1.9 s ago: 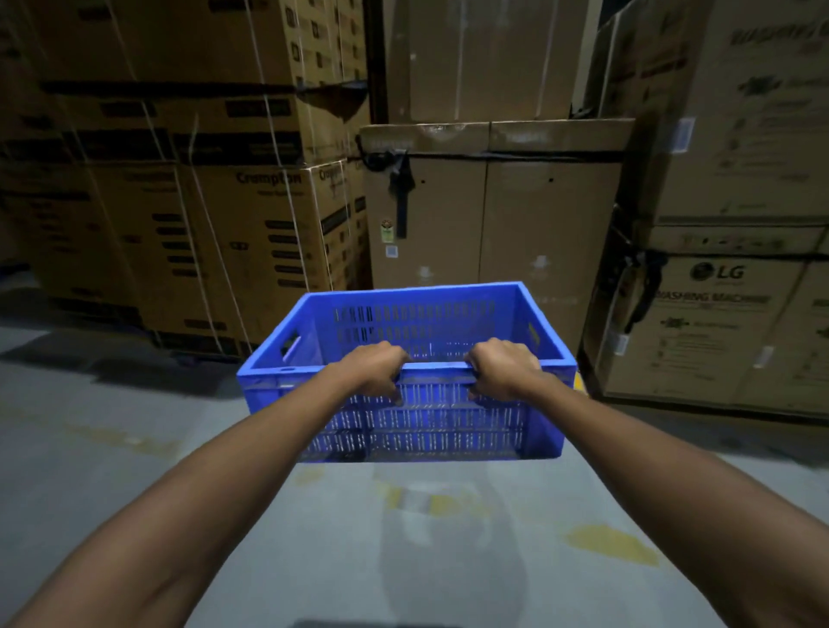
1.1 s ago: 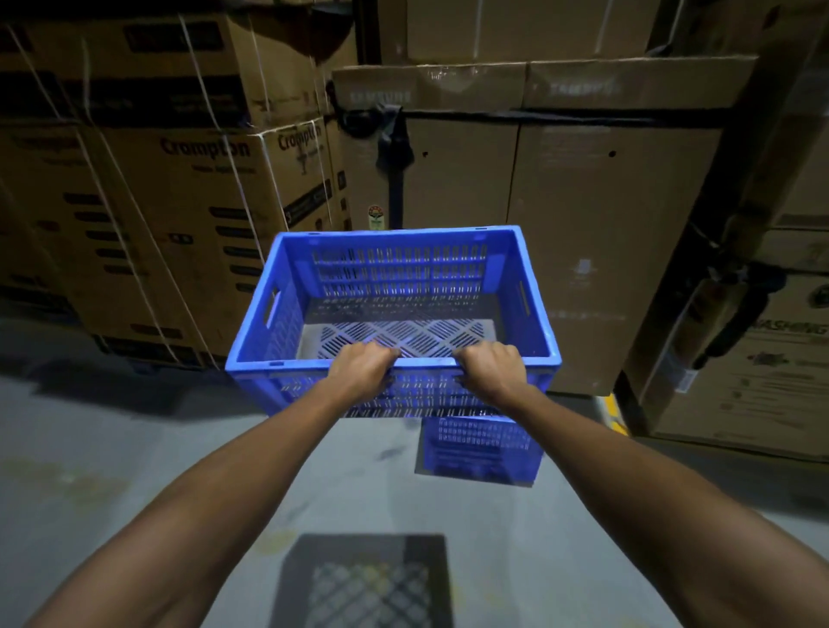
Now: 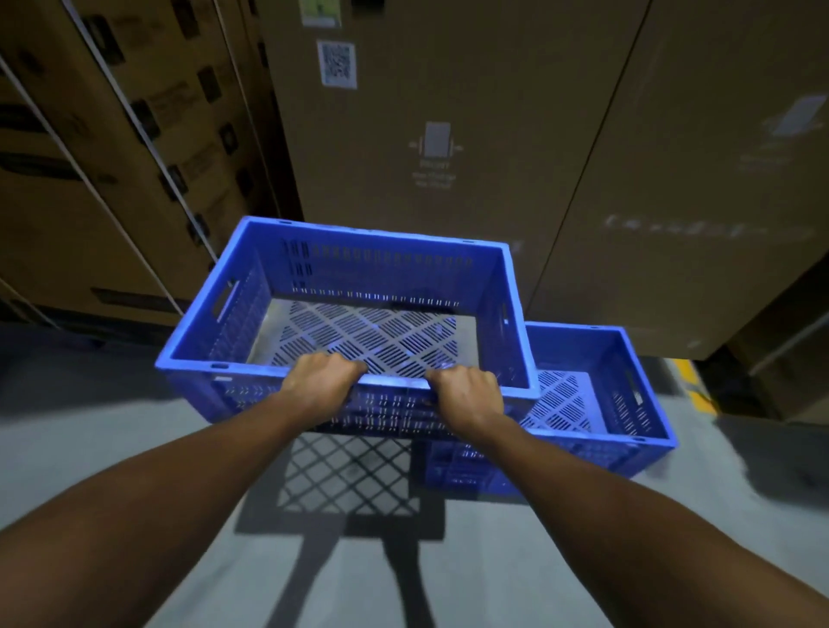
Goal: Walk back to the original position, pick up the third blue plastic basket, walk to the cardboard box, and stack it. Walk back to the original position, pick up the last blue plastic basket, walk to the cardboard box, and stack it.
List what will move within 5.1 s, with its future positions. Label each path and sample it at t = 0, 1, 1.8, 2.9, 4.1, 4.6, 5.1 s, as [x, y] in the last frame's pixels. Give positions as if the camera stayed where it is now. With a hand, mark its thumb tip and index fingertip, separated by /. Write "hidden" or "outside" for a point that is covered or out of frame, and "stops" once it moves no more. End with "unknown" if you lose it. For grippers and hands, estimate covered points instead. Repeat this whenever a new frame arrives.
blue plastic basket with gray base: [356, 326] [380, 330] [552, 343] [563, 342] stops
left hand: [347, 388]/[351, 377] [378, 375]/[384, 364] [547, 383]/[561, 381] [600, 366]/[550, 364] outside/[812, 187] unknown
right hand: [439, 388]/[431, 384] [448, 377]/[449, 370] [621, 401]/[634, 387] [628, 364]/[644, 388] outside unknown

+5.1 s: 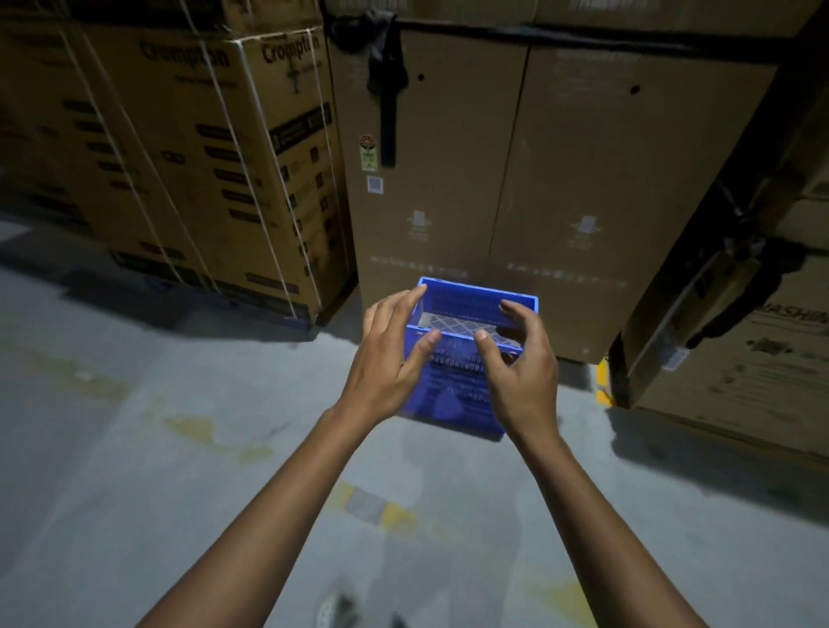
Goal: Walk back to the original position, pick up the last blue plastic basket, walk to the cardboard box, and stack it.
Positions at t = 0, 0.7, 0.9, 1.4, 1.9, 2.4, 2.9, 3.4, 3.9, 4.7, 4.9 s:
left hand: [433, 327]/[422, 283] outside unknown
right hand: [481, 330]/[502, 303] outside unknown

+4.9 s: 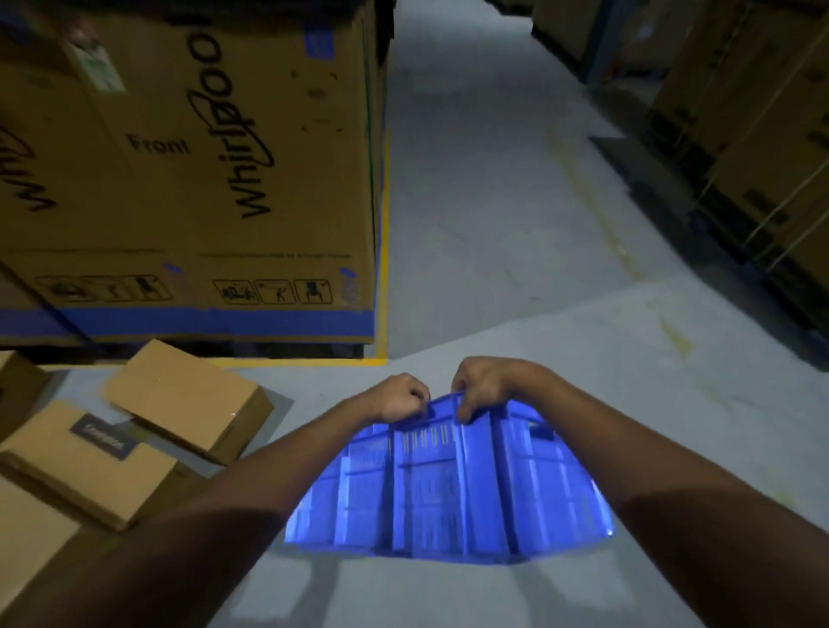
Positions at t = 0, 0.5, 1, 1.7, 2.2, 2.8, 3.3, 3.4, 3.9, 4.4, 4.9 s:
blue plastic basket with white label: [443, 482] [523, 397] [692, 381] outside outside outside outside outside outside outside outside
left hand: [418, 413]/[416, 419] [539, 320]/[545, 330] [743, 296]/[737, 293] outside outside outside outside outside outside outside outside
right hand: [464, 419]/[471, 413] [622, 349]/[623, 344] outside outside outside outside outside outside outside outside outside

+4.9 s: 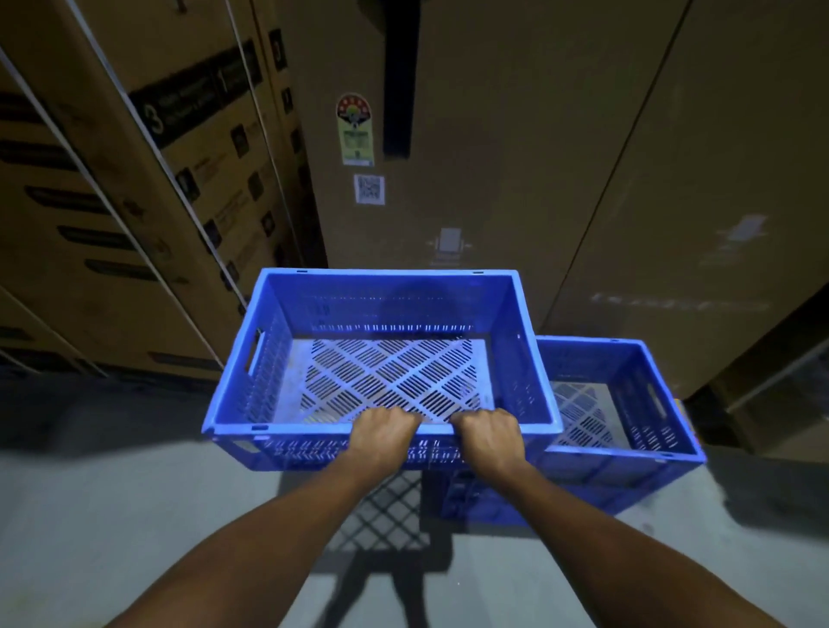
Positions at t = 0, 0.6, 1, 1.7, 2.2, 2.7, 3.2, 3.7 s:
blue plastic basket with white label: [386, 369] [414, 362] [443, 354] [490, 355] [543, 359] [596, 368] [614, 367] [614, 377]
left hand: [399, 434]/[409, 421] [428, 405]/[438, 399] [457, 400]/[468, 393] [508, 399]/[518, 391] [565, 405]/[572, 399] [622, 412]/[629, 406] [666, 398]/[621, 411] [632, 397]/[588, 390]
right hand: [462, 427]/[459, 425] [482, 399]/[476, 394] [499, 406]/[510, 396] [547, 409]/[561, 400] [604, 413]/[618, 403] [667, 417]/[678, 406] [666, 407]/[675, 413] [673, 404]/[677, 392]

